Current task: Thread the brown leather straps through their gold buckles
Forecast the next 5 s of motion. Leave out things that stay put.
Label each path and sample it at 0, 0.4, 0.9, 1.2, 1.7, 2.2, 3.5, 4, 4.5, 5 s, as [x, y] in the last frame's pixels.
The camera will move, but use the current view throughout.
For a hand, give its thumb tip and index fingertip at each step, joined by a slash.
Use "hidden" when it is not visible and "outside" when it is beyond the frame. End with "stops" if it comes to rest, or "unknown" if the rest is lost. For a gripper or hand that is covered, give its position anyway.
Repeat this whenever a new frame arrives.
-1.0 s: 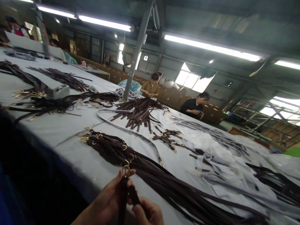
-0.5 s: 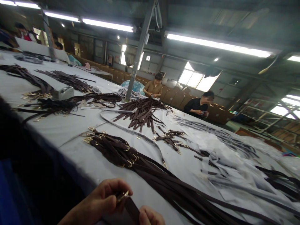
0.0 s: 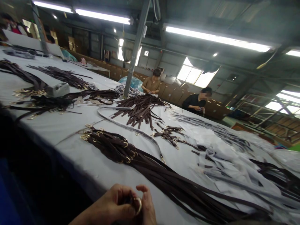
long brown leather strap: hidden [152, 205] [167, 212] [162, 217] [164, 217] [169, 222] [152, 221] [152, 212] [167, 219] [155, 208]
gold buckle on short brown strap: [136, 205] outside [147, 223] [144, 222] [146, 222] outside [145, 199] [138, 204] [140, 203] [141, 201]
left hand: [136, 209]/[137, 208] [145, 220]/outside [150, 217]/outside [148, 215]/outside [149, 215]/outside [151, 219]/outside [146, 215]/[147, 207] [134, 213]/[135, 201] [139, 222]/[138, 215] [134, 205]/[138, 202]

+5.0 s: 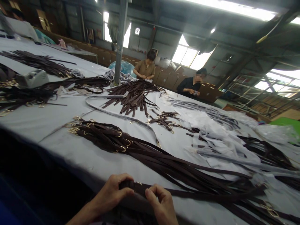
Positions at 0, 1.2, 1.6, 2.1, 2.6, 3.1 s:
long brown leather strap: [152, 191] [160, 193] [158, 199] [160, 208] [122, 192] [130, 190]
gold buckle on short brown strap: [138, 187] hidden hidden hidden [116, 192] hidden
left hand: [132, 191]/[135, 187] [136, 202]/[135, 188] [131, 201]/[127, 184] [129, 202]/[121, 204] [109, 174]/[113, 175] [122, 190]/[124, 188]
right hand: [147, 186]/[152, 200] [145, 191]/[135, 177] [132, 205]/[129, 187] [124, 212]/[127, 197] [130, 199]/[127, 192] [135, 192]/[134, 196]

